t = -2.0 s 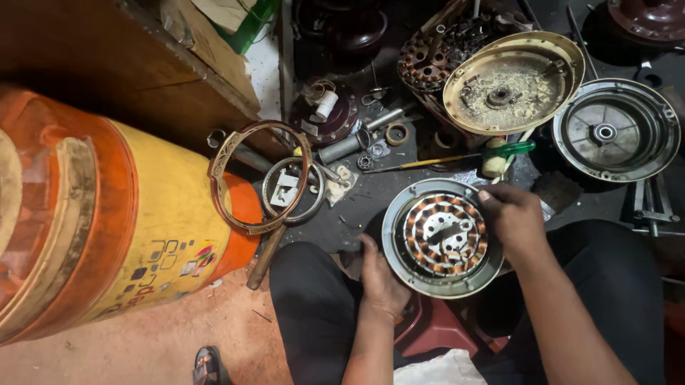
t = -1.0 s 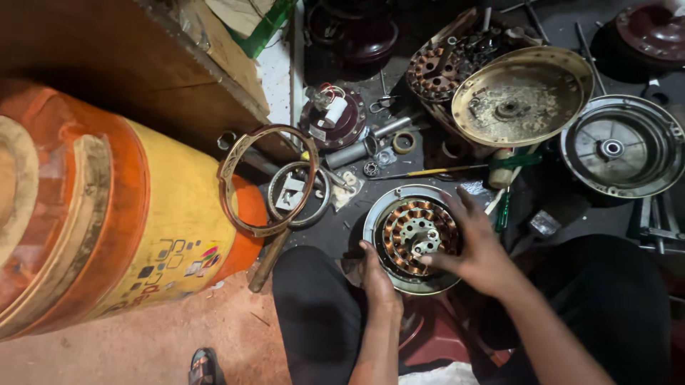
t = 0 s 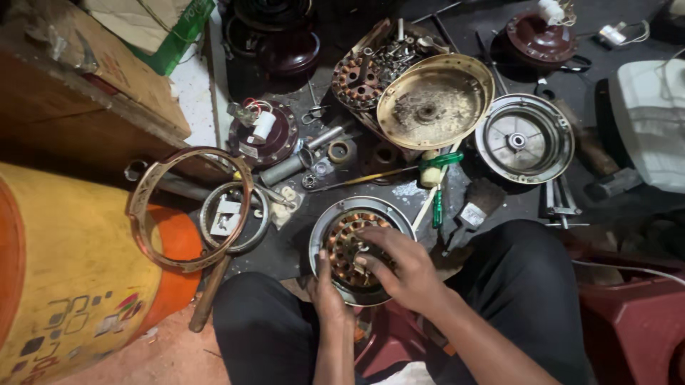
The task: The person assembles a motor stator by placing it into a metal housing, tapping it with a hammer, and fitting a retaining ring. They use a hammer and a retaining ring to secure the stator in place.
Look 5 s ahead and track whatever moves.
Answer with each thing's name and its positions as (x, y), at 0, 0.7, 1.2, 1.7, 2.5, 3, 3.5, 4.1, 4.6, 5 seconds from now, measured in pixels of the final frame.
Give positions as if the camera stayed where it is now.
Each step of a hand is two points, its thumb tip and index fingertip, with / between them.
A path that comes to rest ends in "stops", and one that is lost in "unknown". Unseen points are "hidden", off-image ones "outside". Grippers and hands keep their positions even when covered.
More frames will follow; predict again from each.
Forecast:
metal motor housing with copper-wound stator: (361, 249) (361, 250) (357, 252) (348, 256) (349, 258) (348, 254) (348, 252) (347, 252) (346, 250) (340, 249)
black plastic bag: hidden hidden hidden hidden hidden hidden hidden (396, 85) (396, 85) (410, 84)
left hand: (321, 253)/(331, 245) (320, 252)/(329, 249) (317, 255)/(325, 250) (304, 260)/(320, 255) (304, 259)/(322, 251) (302, 258)/(320, 251) (303, 257)/(319, 248) (302, 256)/(318, 250) (309, 253)/(318, 249) (293, 257)/(308, 247)
right hand: (363, 261)/(364, 235) (372, 260)/(375, 220) (384, 234)/(388, 213) (360, 260)/(348, 237) (342, 266)/(340, 241) (344, 260)/(345, 232) (349, 262)/(347, 227) (349, 255)/(346, 224) (345, 256)/(343, 234) (498, 112)/(496, 62)

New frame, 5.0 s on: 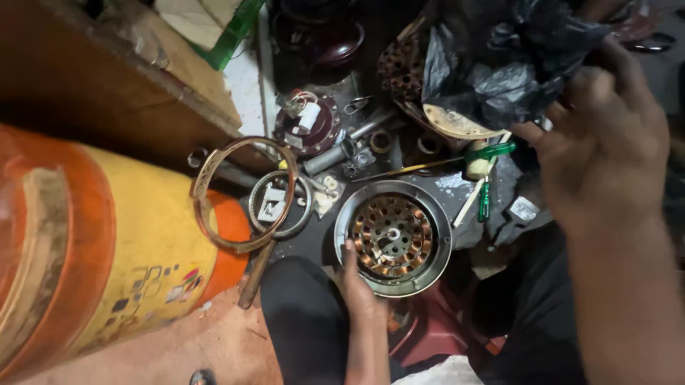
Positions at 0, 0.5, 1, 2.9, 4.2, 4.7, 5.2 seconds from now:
metal motor housing with copper-wound stator: (393, 237) (299, 254) (357, 247) (393, 239) (393, 253) (393, 241) (400, 239)
black plastic bag: (505, 64) (382, 197) (436, 267) hidden hidden hidden hidden
left hand: (348, 243)/(360, 235) (243, 272)/(259, 253) (311, 254)/(325, 246) (359, 250)/(346, 245) (364, 264)/(350, 257) (411, 273)/(396, 243) (414, 273)/(401, 247)
right hand: (599, 92)/(592, 40) (413, 219)/(407, 211) (430, 227)/(431, 234) unknown

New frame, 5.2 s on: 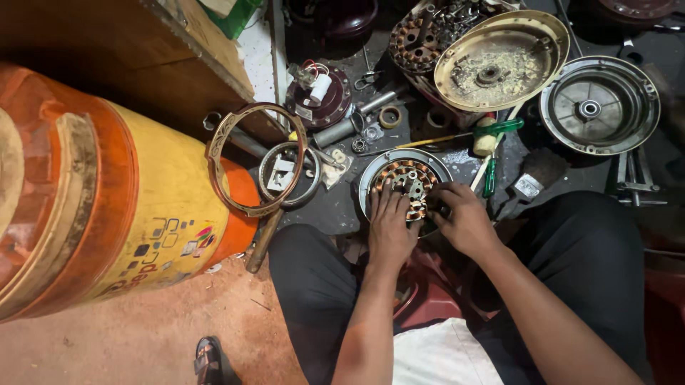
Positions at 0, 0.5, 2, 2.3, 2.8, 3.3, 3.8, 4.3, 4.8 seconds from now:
metal motor housing with copper-wound stator: (408, 189) (408, 187) (432, 165) (432, 161) (431, 156) (433, 153) (428, 163) (417, 174) (400, 182)
wooden-handled hammer: hidden hidden hidden hidden hidden outside outside (668, 237) (455, 202)
left hand: (419, 221)/(408, 197) (421, 219)/(408, 196) (444, 196)/(413, 154) (439, 193)/(406, 145) (448, 189)/(403, 139) (447, 186)/(402, 137) (443, 195)/(398, 146) (431, 207)/(386, 156) (420, 209)/(370, 161)
right hand: (432, 216)/(431, 194) (433, 213)/(432, 194) (649, 99)/(652, 90) (649, 89)/(657, 78) (666, 76)/(680, 62) (683, 82)/outside outside (636, 194)/(660, 162) (445, 241)/(435, 205)

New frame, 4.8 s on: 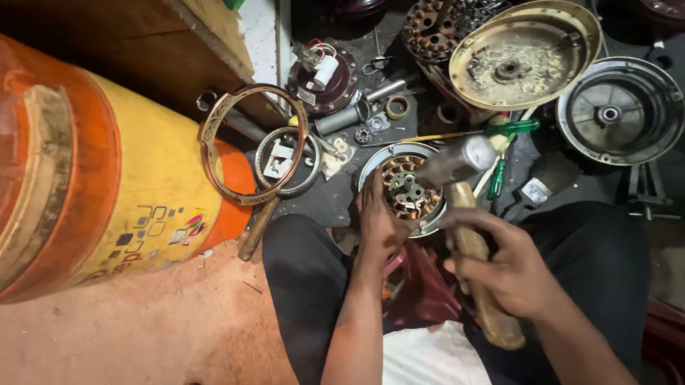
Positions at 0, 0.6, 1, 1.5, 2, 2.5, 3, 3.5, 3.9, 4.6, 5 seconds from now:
metal motor housing with copper-wound stator: (406, 189) (389, 183) (390, 183) (388, 181) (387, 179) (392, 185) (394, 184) (397, 188) (396, 184) stops
wooden-handled hammer: (469, 225) (429, 197) (427, 207) (424, 205) (410, 196) (479, 224) (453, 230) (433, 218) (430, 213) (427, 223) (422, 220)
left hand: (425, 220)/(376, 164) (405, 210)/(366, 156) (402, 208)/(365, 156) (396, 207)/(363, 155) (397, 204)/(364, 152) (374, 210)/(363, 156) (422, 210)/(372, 154) (426, 206)/(379, 156) (425, 205)/(377, 156) (423, 210)/(373, 161) (420, 207)/(371, 159)
right hand: (454, 266)/(445, 224) (421, 233)/(407, 200) (420, 242)/(409, 211) (419, 234)/(406, 203) (408, 223)/(393, 189) (462, 258)/(455, 206) (444, 265)/(433, 213) (428, 250)/(410, 212) (426, 243)/(408, 205) (427, 259)/(409, 218) (417, 246)/(405, 209)

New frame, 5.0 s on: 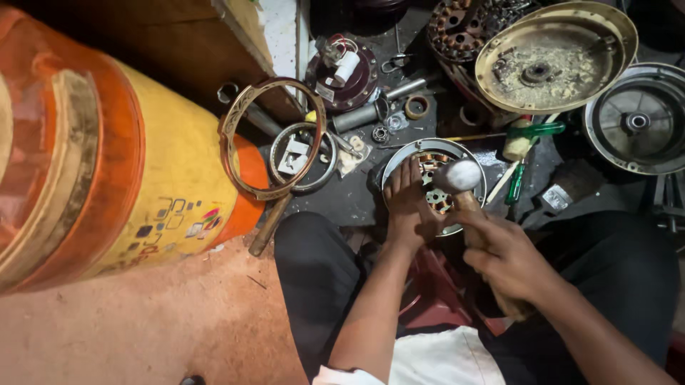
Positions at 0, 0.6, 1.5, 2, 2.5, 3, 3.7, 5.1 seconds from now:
metal motor housing with copper-wound stator: (433, 187) (433, 188) (431, 186) (429, 185) (428, 187) (429, 192) (447, 193) (426, 187)
wooden-handled hammer: (474, 225) (474, 224) (466, 218) (466, 218) (488, 210) (502, 262) (535, 260) (485, 206)
left hand: (463, 211)/(412, 157) (462, 209)/(410, 156) (458, 206)/(409, 152) (455, 212)/(409, 154) (453, 213)/(410, 154) (425, 226)/(406, 159) (440, 227)/(401, 168) (444, 217)/(397, 160)
right hand: (467, 252)/(455, 212) (466, 258)/(450, 218) (465, 249)/(450, 207) (466, 251)/(451, 211) (467, 249)/(455, 206) (486, 286)/(479, 243) (514, 281)/(513, 236) (464, 238)/(459, 202)

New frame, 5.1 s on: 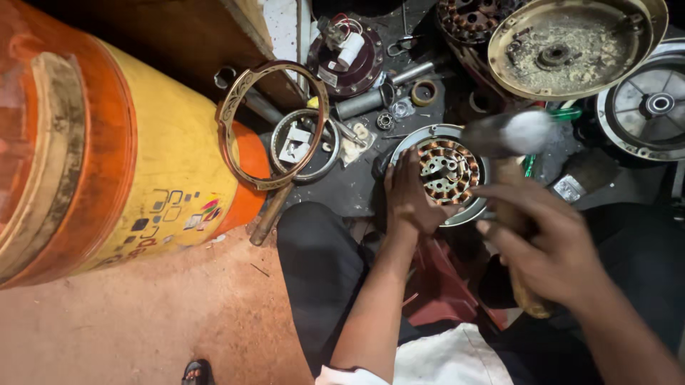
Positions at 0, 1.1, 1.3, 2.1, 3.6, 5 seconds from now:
metal motor housing with copper-wound stator: (442, 175) (441, 179) (440, 176) (442, 176) (447, 186) (427, 182)
wooden-handled hammer: (512, 198) (501, 206) (509, 194) (493, 207) (548, 240) (475, 205)
left hand: (460, 208)/(410, 147) (460, 210)/(414, 148) (457, 208)/(412, 145) (455, 207)/(418, 141) (430, 202)/(388, 170) (452, 209)/(424, 151)
right hand: (487, 232)/(482, 193) (489, 237)/(474, 193) (483, 231)/(472, 191) (482, 232)/(471, 201) (521, 254)/(550, 201) (451, 215)/(461, 193)

